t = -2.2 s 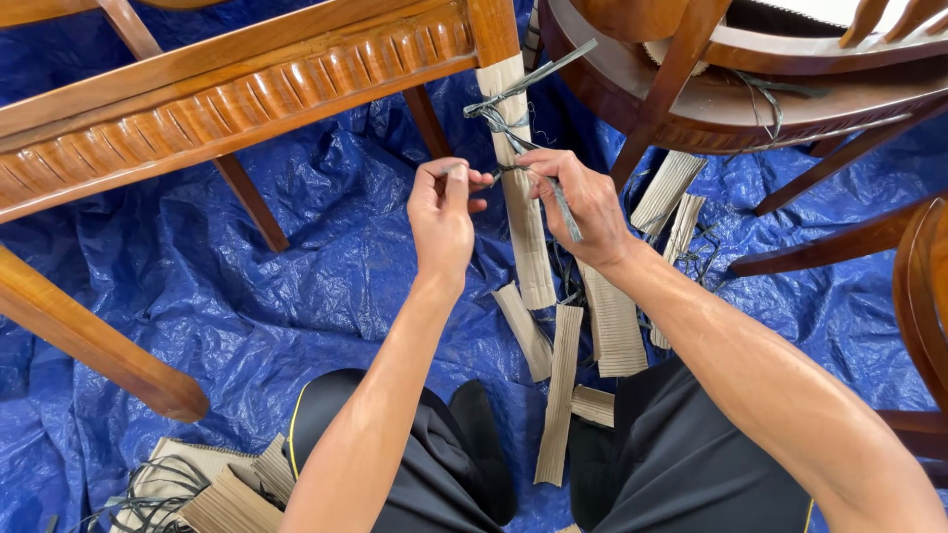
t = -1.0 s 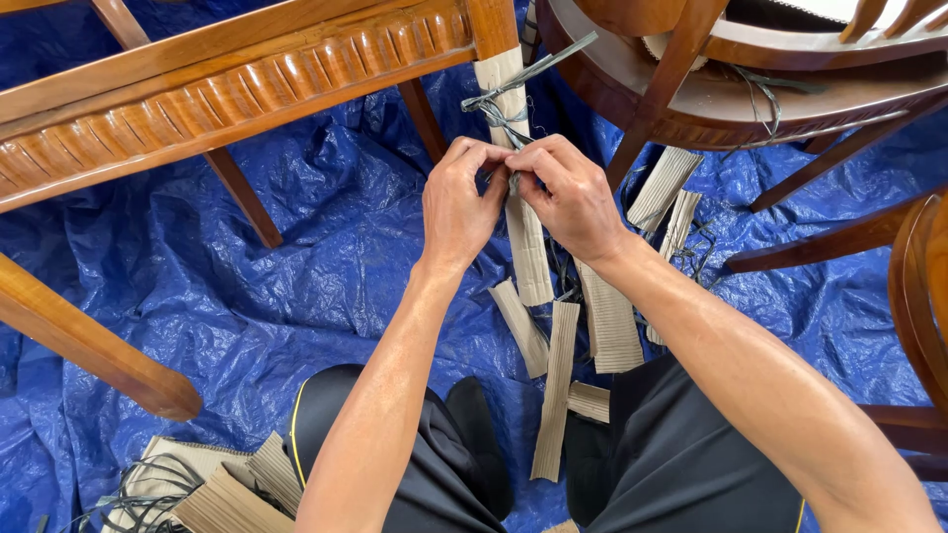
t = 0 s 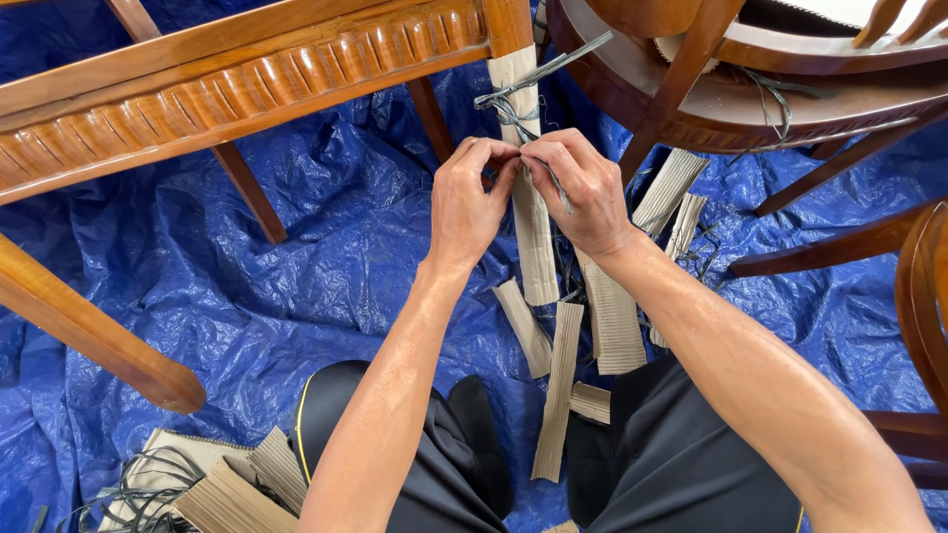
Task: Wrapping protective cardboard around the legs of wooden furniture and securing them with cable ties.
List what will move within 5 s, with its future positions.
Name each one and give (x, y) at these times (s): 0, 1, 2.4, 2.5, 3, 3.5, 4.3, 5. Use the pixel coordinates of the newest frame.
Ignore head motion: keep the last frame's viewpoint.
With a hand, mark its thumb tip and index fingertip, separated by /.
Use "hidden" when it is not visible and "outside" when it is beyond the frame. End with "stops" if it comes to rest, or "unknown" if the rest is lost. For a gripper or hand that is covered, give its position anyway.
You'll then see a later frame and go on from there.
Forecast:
left hand: (518, 159)/(515, 150) (519, 159)/(516, 150) (483, 147)/(481, 146) (482, 146)/(480, 145) (486, 147)/(479, 141) (504, 199)/(496, 191) (586, 388)/(583, 363) (608, 426)/(606, 395)
right hand: (526, 162)/(530, 150) (525, 164)/(538, 158) (542, 173)/(555, 175) (542, 174)/(557, 173) (564, 198)/(575, 193) (599, 237)/(612, 234) (641, 262)/(645, 259) (630, 275)/(639, 272)

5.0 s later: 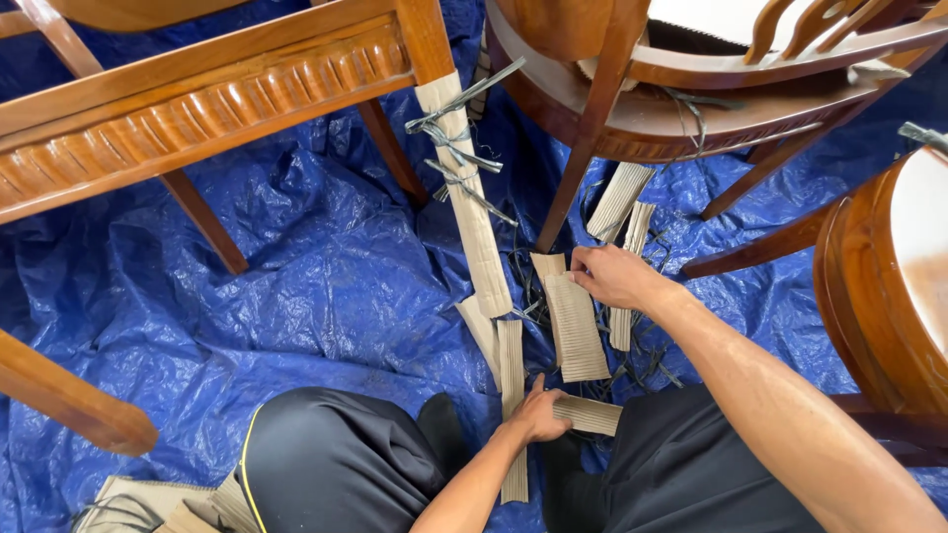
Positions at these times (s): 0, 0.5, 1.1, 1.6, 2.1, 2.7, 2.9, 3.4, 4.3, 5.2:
gray-green plastic tie strip: hidden hidden hidden (638, 302) (634, 317) (650, 289) (645, 267) (510, 191) (489, 202) (438, 217)
left hand: (569, 423)/(567, 395) (568, 394)/(562, 371) (561, 390)/(557, 372) (539, 400)/(532, 382) (530, 409)/(525, 392) (402, 336)/(405, 310) (404, 256)/(400, 233) (436, 189)/(440, 169) (442, 193)/(441, 211) (401, 216)/(398, 234)
right hand: (570, 274)/(579, 271) (601, 271)/(606, 266) (636, 306)/(669, 284) (621, 312)/(629, 309) (629, 330)/(627, 322) (648, 315)/(657, 309) (646, 262)/(654, 266) (527, 187)/(520, 182) (508, 208)/(513, 231) (493, 242)/(495, 271)

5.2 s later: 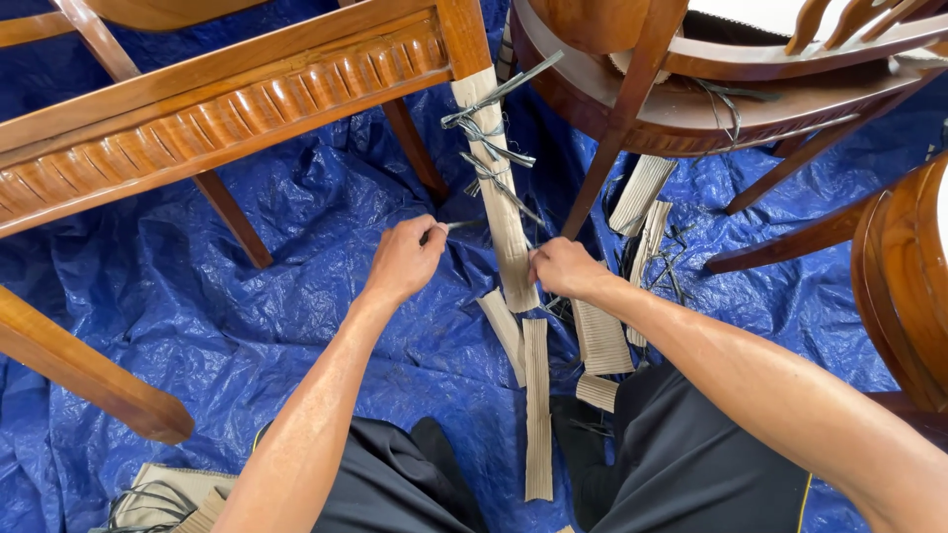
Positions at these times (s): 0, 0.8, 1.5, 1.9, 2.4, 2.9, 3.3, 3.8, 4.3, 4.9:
gray-green plastic tie strip: (477, 225) (500, 233) (494, 236) (478, 231) (494, 226) (477, 226) (493, 231) (496, 231) (504, 234) (514, 230)
left hand: (442, 225)/(437, 243) (496, 244)/(484, 246) (504, 220)/(493, 230) (493, 217)/(478, 229) (497, 243)/(497, 236) (517, 242)/(510, 242) (509, 225)/(498, 225) (477, 212)/(491, 205) (487, 218)/(484, 225) (493, 210)/(504, 228)
right hand: (531, 250)/(532, 279) (508, 245)/(522, 254) (508, 238)/(509, 235) (499, 222)/(500, 209) (514, 221)/(514, 211) (505, 223)/(501, 216) (503, 233)/(495, 223) (500, 228)/(495, 224) (512, 228)/(503, 217) (509, 232)/(508, 217)

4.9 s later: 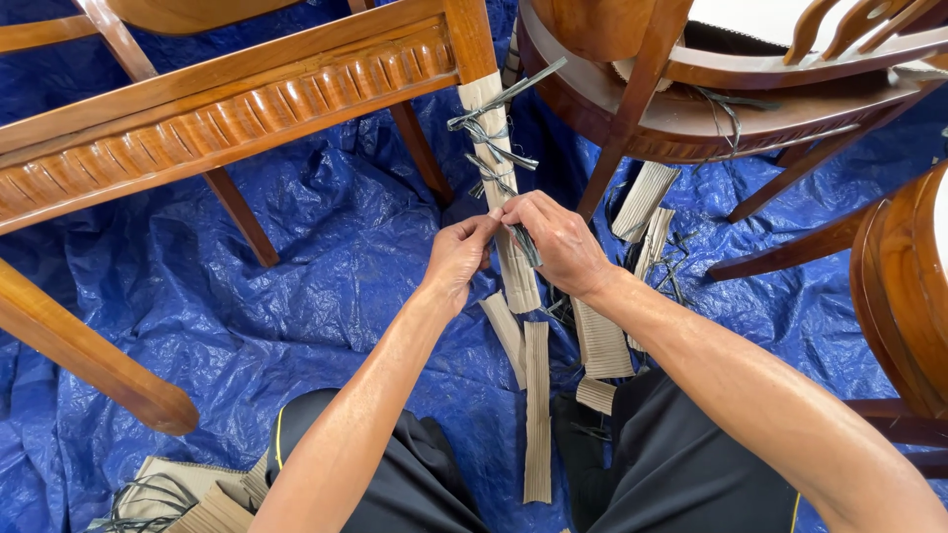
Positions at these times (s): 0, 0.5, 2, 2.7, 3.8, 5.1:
gray-green plastic tie strip: (517, 232) (505, 215) (503, 216) (502, 217) (508, 213) (496, 220)
left hand: (497, 212)/(507, 230) (490, 211)/(494, 214) (465, 428)/(486, 412) (479, 198)/(481, 208) (480, 205)/(484, 199) (489, 224)/(486, 221)
right hand: (512, 234)/(512, 219) (508, 225)/(518, 217) (519, 227)/(527, 221) (526, 227)/(529, 221) (532, 210)/(545, 210) (522, 221)/(504, 217)

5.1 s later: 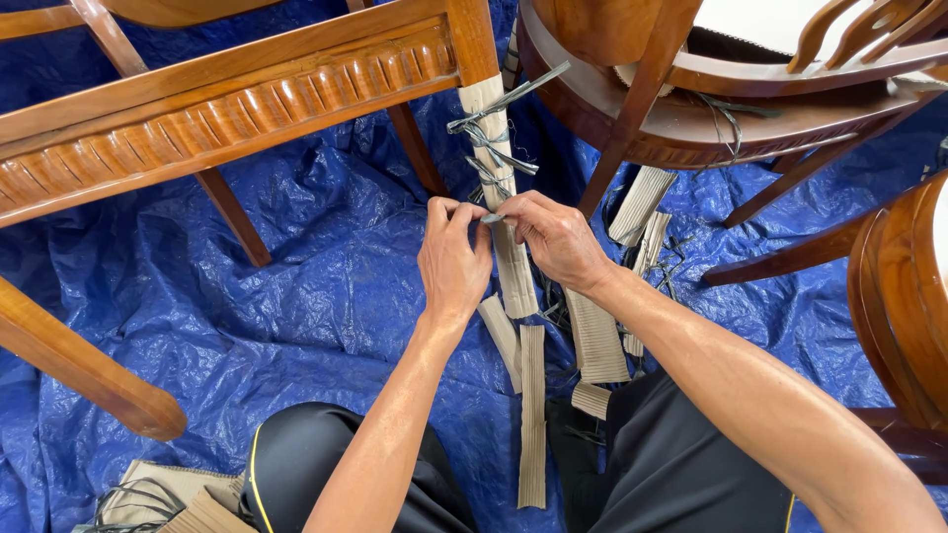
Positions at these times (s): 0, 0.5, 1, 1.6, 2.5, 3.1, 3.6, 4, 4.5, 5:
gray-green plastic tie strip: (493, 218) (489, 215) (500, 215) (505, 220) (499, 214) (495, 215) (497, 205) (501, 209) (498, 207) (512, 200)
left hand: (487, 222)/(483, 219) (500, 225)/(490, 224) (508, 217)/(501, 214) (491, 224)/(494, 207) (501, 214)/(492, 212) (496, 213)/(491, 213) (488, 203)/(494, 191) (496, 211)/(498, 198) (480, 196)/(474, 192) (491, 198)/(487, 176)
right hand: (520, 219)/(501, 215) (502, 213)/(502, 206) (500, 225)/(499, 216) (504, 224)/(498, 216) (503, 212)/(513, 206) (501, 213)/(509, 203) (504, 207)/(511, 200) (513, 210)/(520, 203) (520, 216)/(530, 213) (535, 215)/(548, 214)

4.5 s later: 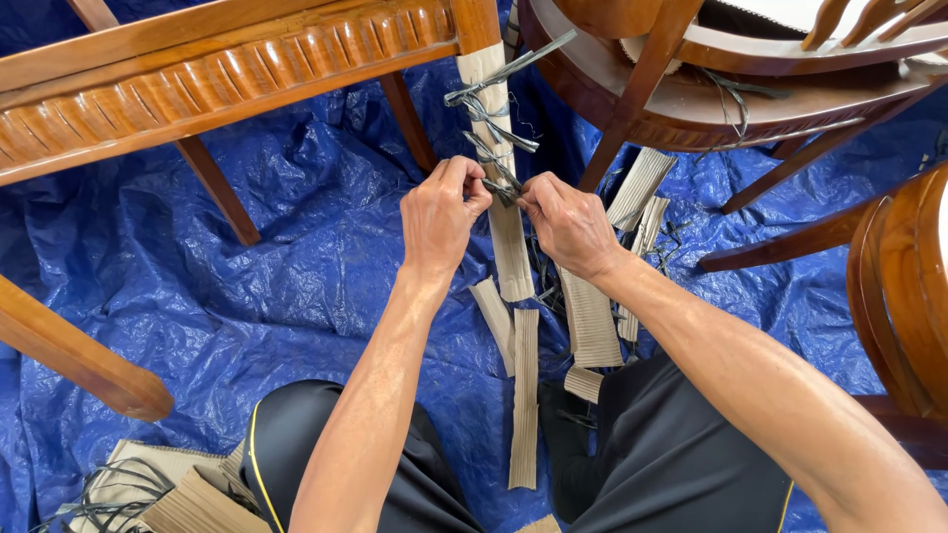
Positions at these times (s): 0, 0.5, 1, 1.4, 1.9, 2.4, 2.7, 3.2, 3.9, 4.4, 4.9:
gray-green plastic tie strip: (502, 192) (516, 185) (530, 193) stops
gray-green plastic tie strip: hidden hidden (543, 291) (539, 295) (542, 312) (587, 233) (607, 179) (546, 230) (523, 224) (521, 233) (511, 232)
left hand: (481, 182)/(476, 177) (493, 184)/(490, 161) (506, 291)/(505, 278) (532, 304)/(537, 296) (529, 317)/(533, 308) (566, 234)/(575, 211) (507, 187)/(516, 181) (500, 217)/(507, 195) (473, 213)/(466, 215) (514, 245)/(500, 243) (514, 248)/(519, 230)
right hand: (522, 203)/(533, 200) (537, 203)/(550, 202) (589, 226)/(599, 232) (598, 239)/(607, 242) (599, 242)/(608, 244) (575, 212)/(571, 260) (600, 187)/(594, 204) (535, 220)/(535, 222) (547, 247)/(560, 273) (526, 238)/(547, 241) (514, 244)/(526, 239)

